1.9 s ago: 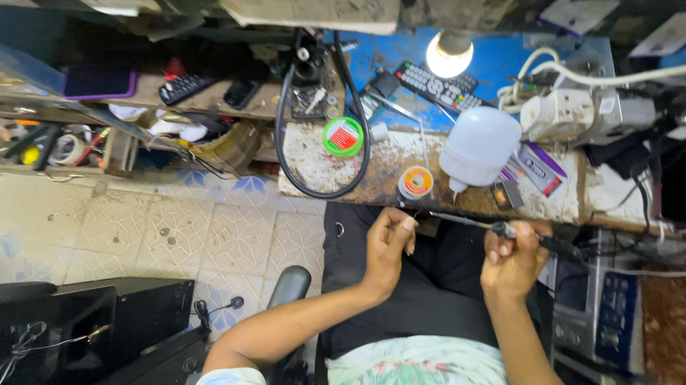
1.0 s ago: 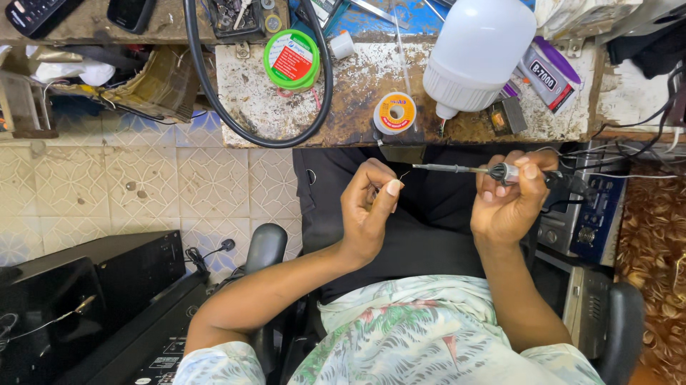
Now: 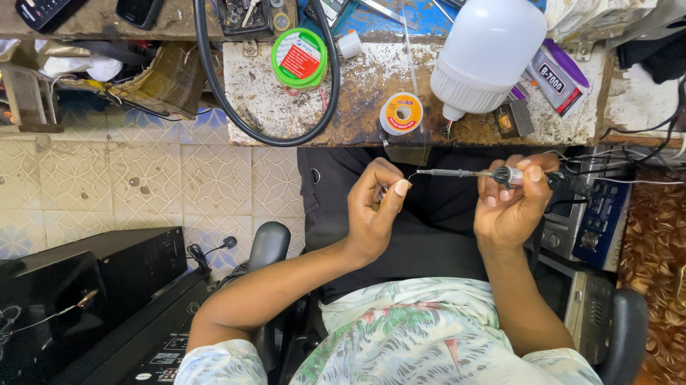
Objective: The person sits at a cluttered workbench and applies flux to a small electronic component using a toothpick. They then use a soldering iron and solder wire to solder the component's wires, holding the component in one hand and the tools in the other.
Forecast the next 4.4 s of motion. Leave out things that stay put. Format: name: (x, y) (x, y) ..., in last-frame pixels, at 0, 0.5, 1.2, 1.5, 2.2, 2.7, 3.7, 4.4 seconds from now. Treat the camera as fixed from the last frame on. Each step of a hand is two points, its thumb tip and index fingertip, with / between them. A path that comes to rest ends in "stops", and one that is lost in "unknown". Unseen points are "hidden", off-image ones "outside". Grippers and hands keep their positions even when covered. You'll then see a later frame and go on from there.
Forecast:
soldering iron: (503, 175) (500, 175) outside outside (546, 218) (523, 218) (481, 194) (526, 192)
small copper coil with thin wire leads: (399, 184) (399, 184) (395, 183) (394, 186) hidden hidden (412, 244) (397, 233)
left hand: (404, 181)/(408, 190) (404, 182)/(408, 189) (401, 177)/(397, 188) (401, 182)/(396, 193) (377, 180)/(378, 189) (368, 198)/(374, 204) (420, 247)/(421, 243) (416, 229)/(419, 232)
right hand: (532, 171)/(527, 170) (532, 169)/(524, 168) (630, 207)/outside (675, 67)/outside (516, 260)/(543, 249) (508, 264)/(525, 253) (440, 241)/(468, 237) (484, 228)/(498, 232)

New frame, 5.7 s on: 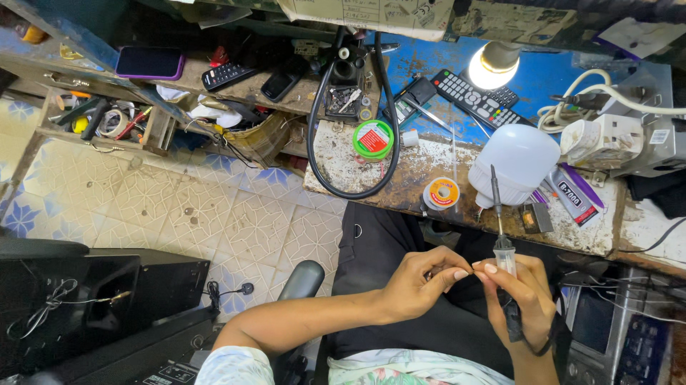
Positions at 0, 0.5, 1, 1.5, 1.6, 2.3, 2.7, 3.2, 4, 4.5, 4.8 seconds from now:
soldering iron: (503, 246) (523, 249) (526, 271) (515, 274) (506, 265) (499, 270) (508, 285) (494, 269) (492, 281) stops
small copper coil with thin wire leads: (439, 272) (449, 267) (419, 254) (414, 243) stops
left hand: (462, 272)/(467, 274) (464, 266)/(468, 269) (434, 241)/(431, 245) (427, 232)/(426, 236) (427, 232)/(426, 236) (426, 230)/(426, 235) (424, 231)/(423, 234) stops
right hand: (482, 275)/(489, 268) (499, 278)/(511, 277) (515, 287)/(539, 294) (529, 276)/(539, 285) (517, 266)/(531, 275) (511, 277)/(525, 280) (508, 290)/(524, 298) (494, 280)/(511, 281) (495, 301)/(500, 292) (495, 308)/(498, 295) (491, 304)/(495, 296)

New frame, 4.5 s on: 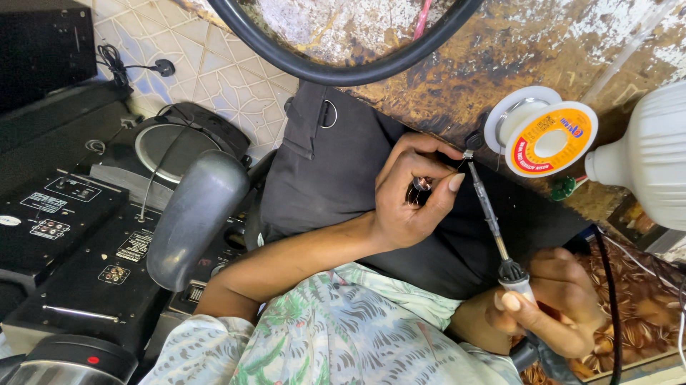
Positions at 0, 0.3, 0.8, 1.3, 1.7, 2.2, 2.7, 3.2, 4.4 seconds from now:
right hand: (494, 294)/(513, 299) (494, 298)/(508, 297) (492, 304)/(507, 296) (486, 297)/(504, 299) (484, 293)/(503, 298) (486, 299)/(503, 298) (485, 296)/(499, 294) (485, 293)/(500, 294) (481, 290)/(494, 291)

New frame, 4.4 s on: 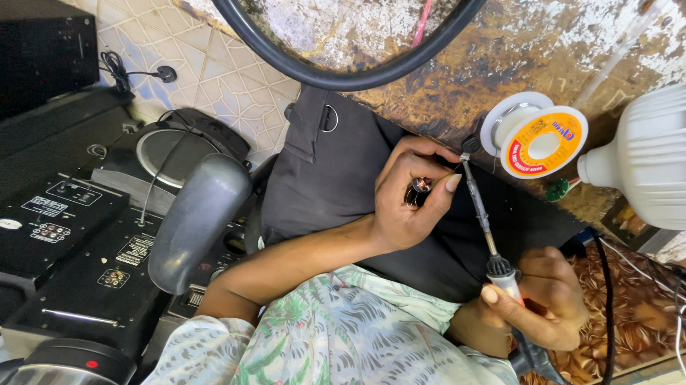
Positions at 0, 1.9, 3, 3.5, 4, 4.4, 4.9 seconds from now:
soldering iron: (498, 266) outside outside (620, 310) (608, 206) (556, 210) (616, 258)
small copper coil with thin wire leads: (421, 186) (431, 190) (415, 204) (410, 202) (407, 194) (410, 194) (414, 190)
small grey and yellow transformer: (629, 224) (629, 224) (648, 228) (526, 189) (517, 112) (511, 113) (426, 116)
solder wire spool with orange label: (536, 137) (536, 137) (536, 137) (536, 137) (599, 106) (603, 109) (606, 118)
left hand: (452, 178)/(447, 176) (463, 180)/(459, 180) (447, 191)/(446, 185) (445, 190)/(444, 184) (443, 183)/(442, 181) stops
right hand: (480, 291)/(493, 292) outside/(578, 350) (662, 274)/(683, 308) (521, 279)/(547, 308) (505, 181)/(523, 203) (485, 212)/(482, 207) (502, 229)/(527, 252)

